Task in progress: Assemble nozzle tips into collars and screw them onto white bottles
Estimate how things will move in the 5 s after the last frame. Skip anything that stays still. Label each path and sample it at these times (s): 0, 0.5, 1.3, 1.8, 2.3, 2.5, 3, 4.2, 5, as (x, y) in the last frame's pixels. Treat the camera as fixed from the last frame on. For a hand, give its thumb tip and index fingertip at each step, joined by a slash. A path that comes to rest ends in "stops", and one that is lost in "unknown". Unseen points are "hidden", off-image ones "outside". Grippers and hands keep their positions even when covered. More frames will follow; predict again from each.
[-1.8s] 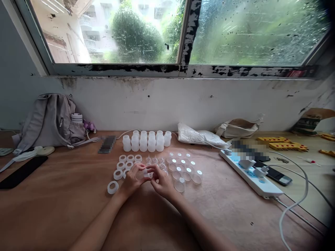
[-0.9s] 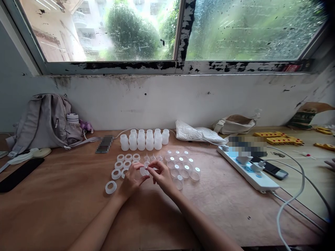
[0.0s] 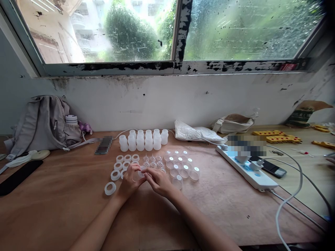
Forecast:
white screw collar ring: (138, 176) (141, 173) (145, 171) stops
clear silicone nozzle tip: (141, 173) (142, 171) (145, 169) (145, 170) (145, 171) (144, 170) (145, 170) (145, 170) (145, 167)
left hand: (144, 177)/(141, 171) (144, 175)/(141, 169) (143, 172)/(144, 167) (143, 175)/(144, 167) (143, 175)/(143, 170) (143, 174)/(143, 169) (143, 169)/(143, 172) stops
right hand: (146, 174)/(141, 174) (149, 170)/(145, 171) (148, 171)/(146, 168) (148, 173)/(145, 168) (148, 175)/(145, 171) (147, 173)/(144, 170) (146, 169)/(145, 173) (147, 171)/(145, 170) (151, 163)/(149, 159)

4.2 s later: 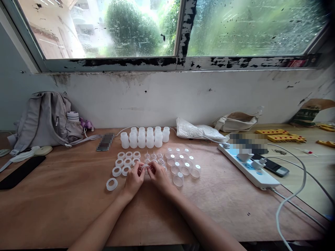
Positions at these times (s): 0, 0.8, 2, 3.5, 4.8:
white plastic bottle: (125, 141) (125, 141) (125, 141) (148, 171) (145, 183)
white screw collar ring: (146, 169) (144, 168) (147, 166) (153, 164) (152, 167)
clear silicone nozzle tip: (147, 167) (147, 163) (149, 162) (156, 160) (155, 162)
left hand: (146, 168)/(145, 167) (143, 167)/(141, 165) (138, 155)/(136, 151) (152, 171)/(147, 161) (154, 180)/(157, 176)
right hand: (149, 168)/(146, 167) (153, 160)/(150, 156) (152, 161)/(153, 163) (161, 157)/(159, 158) (157, 158)/(153, 157)

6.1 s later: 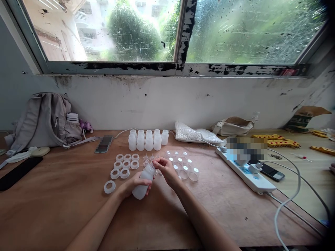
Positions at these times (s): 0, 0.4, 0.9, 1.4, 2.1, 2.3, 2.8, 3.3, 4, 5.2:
white plastic bottle: (142, 185) (147, 176) (145, 187) (146, 188) (148, 178) (145, 176) (140, 173) (138, 178) (144, 169) (146, 178)
white screw collar ring: (150, 169) (151, 169) (150, 169) (151, 170) (151, 170) (148, 169) (141, 166) (138, 164) (154, 166) (157, 175)
clear silicone nozzle tip: (152, 165) (153, 165) (152, 164) (153, 165) (152, 167) (149, 167) (141, 162) (136, 159) (159, 165) (160, 173)
clear dome cap: (177, 181) (177, 181) (177, 181) (177, 181) (177, 181) (177, 181) (177, 181) (173, 183) (162, 167) (163, 177)
left hand: (152, 182)/(154, 179) (154, 180)/(150, 171) (154, 182)/(154, 178) (155, 184)/(155, 184) (154, 183)/(149, 169) (150, 179)/(145, 168) (150, 174)/(141, 161) (145, 170)/(139, 161) (149, 176)/(148, 164) (152, 188)/(153, 171)
right hand: (154, 162)/(153, 163) (154, 162)/(154, 163) (153, 167)/(148, 158) (150, 172)/(146, 162) (147, 169)/(147, 167) (145, 166)/(146, 165) (153, 163)/(154, 158) (171, 183)/(173, 177) (159, 165)/(162, 165) (166, 171)/(162, 176)

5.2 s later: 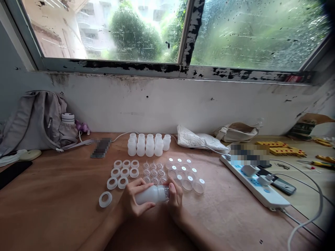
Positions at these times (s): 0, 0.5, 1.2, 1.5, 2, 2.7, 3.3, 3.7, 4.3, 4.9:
white plastic bottle: (148, 196) (151, 194) (118, 144) (123, 145) (123, 146) stops
white screw collar ring: (162, 193) (164, 191) (116, 135) (122, 138) (122, 140) stops
clear silicone nozzle tip: (166, 192) (169, 190) (114, 129) (122, 134) (122, 136) stops
clear dome cap: (168, 192) (170, 190) (115, 130) (122, 135) (122, 137) stops
white screw collar ring: (123, 183) (123, 183) (123, 183) (123, 183) (123, 183) (123, 183) (150, 173) (151, 180) (153, 187) (154, 183)
clear silicone nozzle tip: hidden hidden hidden hidden hidden (164, 181) (162, 183) (158, 180) (156, 185) (157, 183)
left hand: (154, 205)/(155, 184) (156, 203)/(156, 183) (121, 146)/(119, 142) (126, 151)/(122, 144) (126, 152)/(122, 143) (123, 182)/(122, 180) (153, 178)/(148, 167) (155, 187)/(157, 174) (156, 192)/(160, 181) (156, 190)/(157, 180)
right hand: (170, 184)/(165, 189) (172, 182)/(165, 187) (160, 177)/(156, 181) (157, 180)/(156, 185) (158, 185)/(157, 190) (167, 178)/(166, 175) (161, 185)/(161, 179) (163, 182)/(158, 173) (161, 185)/(155, 176) (158, 183)/(158, 179)

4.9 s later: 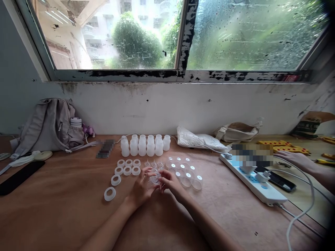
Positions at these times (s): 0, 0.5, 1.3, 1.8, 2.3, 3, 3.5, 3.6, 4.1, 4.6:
left hand: (156, 185)/(156, 176) (153, 180)/(155, 176) (153, 177)/(156, 176) (154, 177)/(154, 180) (154, 179)/(154, 181) (154, 179)/(154, 180) (154, 183)/(155, 179) stops
right hand: (157, 178)/(157, 175) (156, 181)/(156, 177) (155, 177)/(155, 178) (155, 177)/(157, 181) (155, 178)/(156, 182) (156, 179)/(156, 181) stops

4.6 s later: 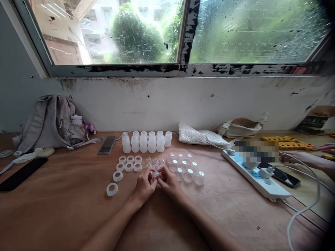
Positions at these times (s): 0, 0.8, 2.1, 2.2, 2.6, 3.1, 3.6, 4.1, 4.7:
white plastic bottle: (135, 144) (135, 144) (135, 144) (135, 144) (137, 160) (139, 176) (153, 170) (150, 175) (151, 179)
white screw collar ring: (155, 175) (154, 174) (152, 176) (152, 175) (153, 174) (155, 173) (163, 165) (158, 170) (160, 175)
clear silicone nozzle tip: (156, 174) (157, 174) (156, 176) (156, 175) (158, 173) (159, 172) (167, 164) (162, 167) (163, 171)
left hand: (155, 178)/(156, 174) (153, 170)/(155, 168) (137, 144)/(135, 139) (137, 143)/(136, 142) (134, 156)/(134, 155) (140, 178)/(133, 162) (155, 175)/(152, 162) (151, 181)/(153, 167) (153, 185)/(155, 170)
right hand: (158, 177)/(158, 175) (159, 171)/(158, 171) (158, 172)/(161, 177) (159, 172)/(161, 177) (160, 171)/(162, 175) (162, 171)/(162, 174) (171, 163)/(169, 162) (166, 166)/(165, 167) (165, 167)/(171, 177)

